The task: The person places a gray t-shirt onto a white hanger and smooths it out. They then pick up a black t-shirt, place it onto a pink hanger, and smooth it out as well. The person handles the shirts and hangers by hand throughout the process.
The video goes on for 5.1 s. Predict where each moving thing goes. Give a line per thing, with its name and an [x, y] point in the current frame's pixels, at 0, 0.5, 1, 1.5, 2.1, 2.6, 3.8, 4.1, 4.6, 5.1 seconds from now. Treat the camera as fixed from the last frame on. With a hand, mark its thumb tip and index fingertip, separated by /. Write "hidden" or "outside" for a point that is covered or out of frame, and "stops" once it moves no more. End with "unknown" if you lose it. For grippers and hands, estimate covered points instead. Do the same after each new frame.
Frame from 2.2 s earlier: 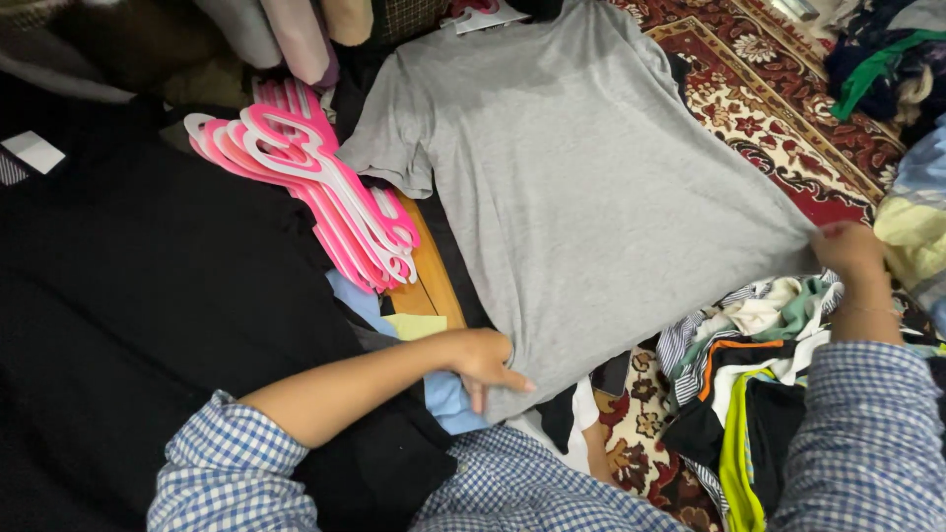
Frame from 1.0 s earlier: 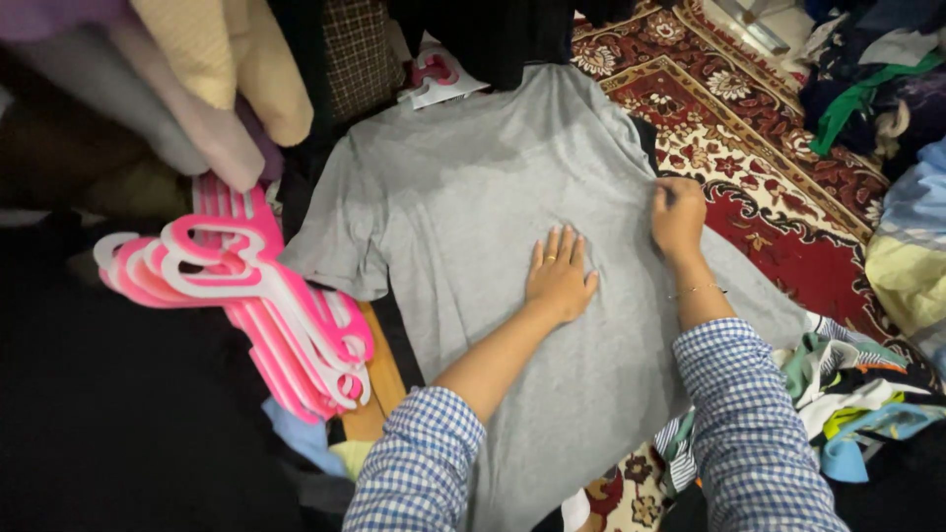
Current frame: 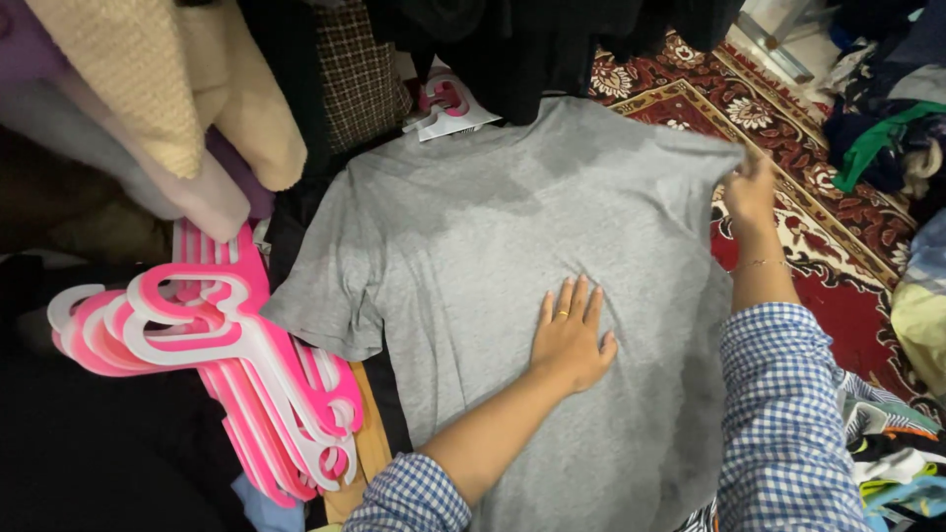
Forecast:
gray t-shirt: [540, 310] [546, 320] [559, 331] [557, 352] [533, 373] [547, 364] [538, 331] [536, 332] [456, 353] [456, 353]
left hand: [613, 336]/[597, 289] [612, 341]/[599, 298] [571, 348]/[573, 336] [386, 334]/[383, 287] [287, 292]/[291, 293] [464, 385]/[471, 344] outside [536, 471]/[533, 446] [295, 487]/[290, 481] outside
right hand: [721, 172]/[740, 143] [609, 282]/[614, 249] [565, 312]/[582, 275] [425, 446]/[448, 425] outside [435, 490]/[436, 433] [681, 369]/[691, 338] [577, 390]/[570, 358] [310, 464]/[289, 442] [138, 517]/[117, 490]

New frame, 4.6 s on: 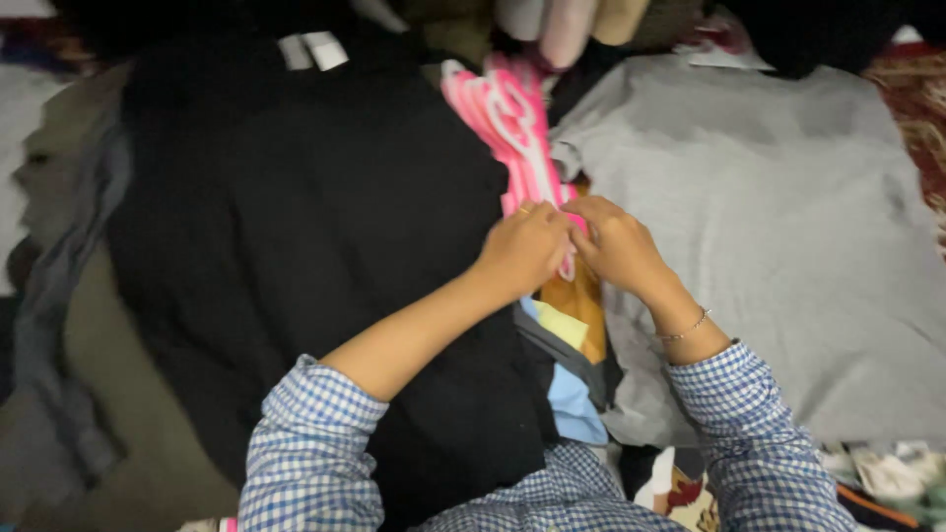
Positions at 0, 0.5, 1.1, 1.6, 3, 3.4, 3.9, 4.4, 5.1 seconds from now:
black t-shirt with striped tag: [325, 251] [325, 251] [325, 251] [367, 274] [367, 285] [384, 275] [408, 267] [419, 263] [610, 181]
left hand: [562, 238]/[558, 234] [226, 206]/[226, 202] [156, 248]/[117, 241] [123, 242]/[119, 237] [117, 272]/[112, 268] [167, 255]/[153, 209] [200, 232]/[146, 162] [251, 206]/[179, 134] [513, 145]/[478, 46]
right hand: [572, 232]/[562, 211] [458, 209]/[452, 186] [466, 206]/[481, 194] [475, 189]/[468, 178] [532, 165]/[516, 148] [559, 158]/[536, 117] [569, 128]/[566, 108] [639, 121]/[606, 111] [900, 158]/[862, 129]

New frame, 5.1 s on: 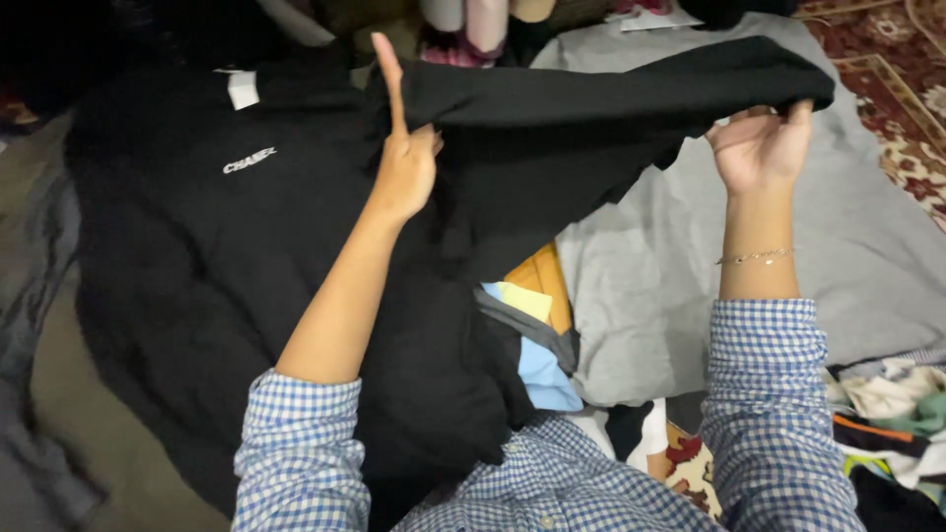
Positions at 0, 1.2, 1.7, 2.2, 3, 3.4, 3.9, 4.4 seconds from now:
black t-shirt with striped tag: [547, 155] [715, 187] [679, 239] [670, 273] [683, 258] stops
left hand: [431, 133]/[372, 43] [522, 153]/[548, 130] [543, 210]/[523, 236] [581, 223]/[577, 217] [487, 170]/[490, 146] [498, 173]/[501, 152] [500, 181]/[501, 156] [495, 166]/[494, 125]
right hand: [807, 87]/[769, 66] [936, 260]/[927, 251] [895, 272]/[870, 307] [768, 265]/[786, 257] [517, 164]/[516, 153] [510, 165]/[513, 161] [509, 192]/[519, 185] [498, 169]/[504, 162]

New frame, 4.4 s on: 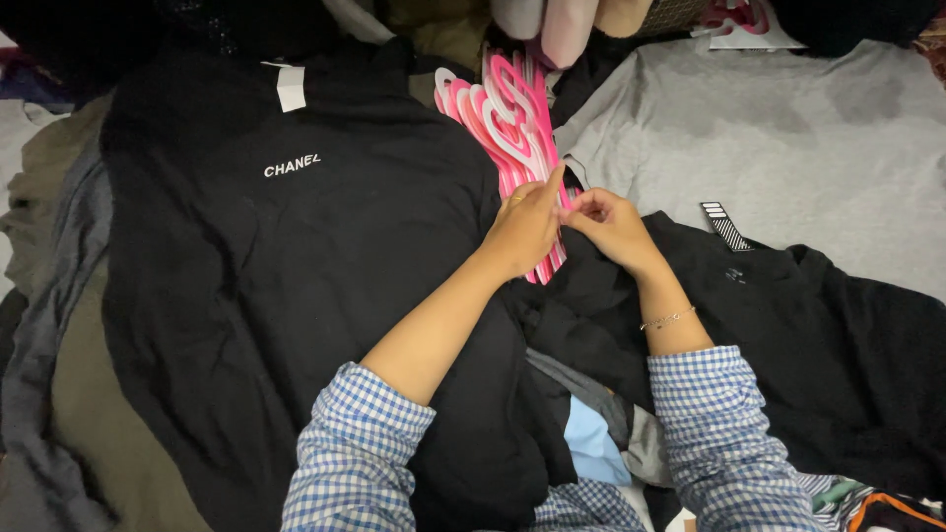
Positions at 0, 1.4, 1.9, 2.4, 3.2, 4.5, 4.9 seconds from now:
black t-shirt with striped tag: [769, 355] [769, 355] [769, 355] [769, 355] [769, 355] [746, 345] [736, 350]
pink plastic hanger: [550, 155] [535, 139] [461, 103] [417, 128] [662, 166] [859, 236] [851, 246]
left hand: [554, 214]/[558, 168] [555, 188]/[532, 148] [405, 120]/[427, 111] [248, 195]/[305, 176] [513, 174]/[559, 166] [673, 226]/[675, 227] [662, 211]/[664, 217]
right hand: [557, 217]/[564, 208] [556, 232]/[552, 189] [574, 205]/[570, 182] [607, 180]/[616, 159] [649, 237]/[705, 126] [840, 290]/[887, 214] [839, 298]/[871, 221]

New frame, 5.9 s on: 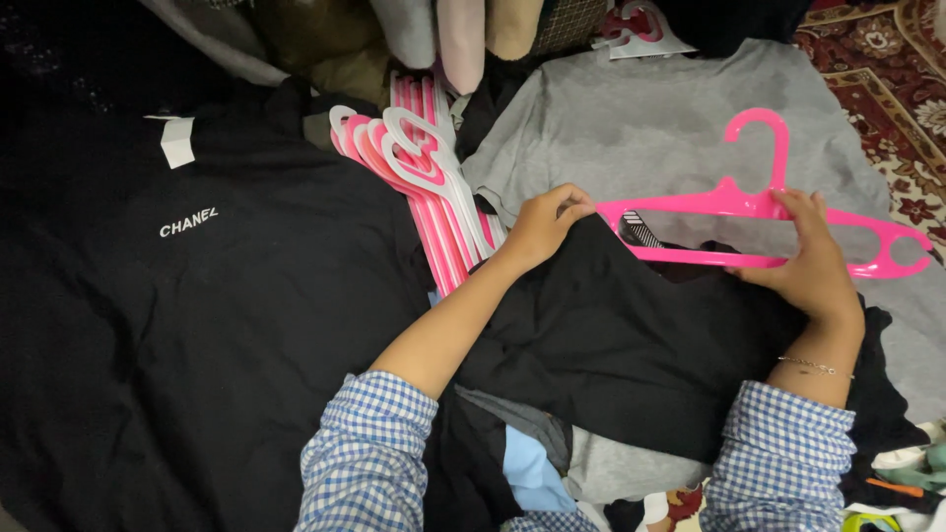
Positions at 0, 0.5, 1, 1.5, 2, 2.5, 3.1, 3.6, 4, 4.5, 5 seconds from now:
black t-shirt with striped tag: [650, 340] [652, 350] [641, 334] [634, 337] [630, 325] [627, 324] [628, 326] [635, 329] [643, 336] stops
pink plastic hanger: [751, 222] [691, 226] [672, 213] [636, 220] [653, 209] [636, 202] [621, 197] [620, 208] [623, 217] [628, 224] [643, 225]
left hand: [590, 205]/[593, 212] [604, 205]/[605, 209] [571, 210]/[564, 198] [581, 182]/[579, 181] [522, 196]/[516, 190] [551, 208]/[541, 195] [538, 195]/[526, 190] [538, 196]/[521, 190] [534, 202]/[515, 201] [540, 207]/[521, 209] [552, 205]/[538, 213]
right hand: [737, 274]/[769, 194] [688, 283]/[704, 200] [654, 268]/[682, 193] [622, 276]/[634, 206] [636, 257]/[662, 198] [635, 261]/[645, 234] [656, 268]/[661, 272] [730, 258]/[742, 298] [754, 272]/[761, 285] [771, 248]/[774, 258] [642, 279]/[654, 219]

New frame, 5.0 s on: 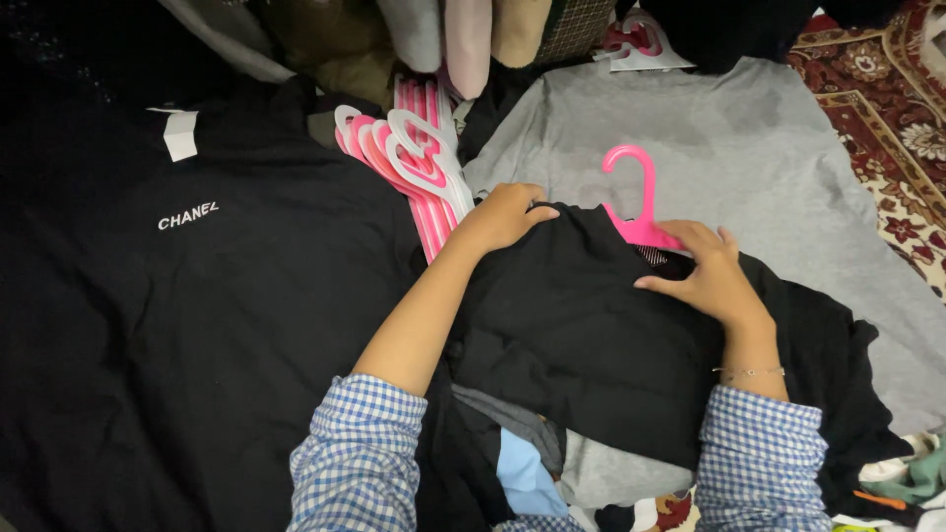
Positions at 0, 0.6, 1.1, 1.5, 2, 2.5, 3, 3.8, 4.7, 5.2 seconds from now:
black t-shirt with striped tag: [643, 340] [641, 334] [650, 340] [647, 340] [647, 341] [670, 321] [667, 300] [654, 281] [673, 302] [688, 292]
pink plastic hanger: [643, 233] [671, 230] [671, 227] [668, 224] [671, 230] [712, 207] [693, 173] [647, 181] [713, 170] [733, 150]
left hand: [554, 211]/[540, 218] [526, 223]/[520, 213] [575, 220]/[549, 218] [570, 220]/[555, 208] [564, 220]/[543, 220] [584, 212]/[563, 204] [539, 197]/[540, 175] [768, 350]/[824, 336] [641, 194]/[623, 122] [613, 163]/[587, 171]
right hand: [641, 286]/[654, 227] [701, 235]/[703, 211] [694, 231]/[706, 207] [732, 240]/[729, 225] [706, 248]/[720, 225] [721, 225]/[749, 190] [697, 186]/[721, 150] [645, 190]/[672, 171] [713, 183]/[742, 155] [751, 194]/[797, 141]

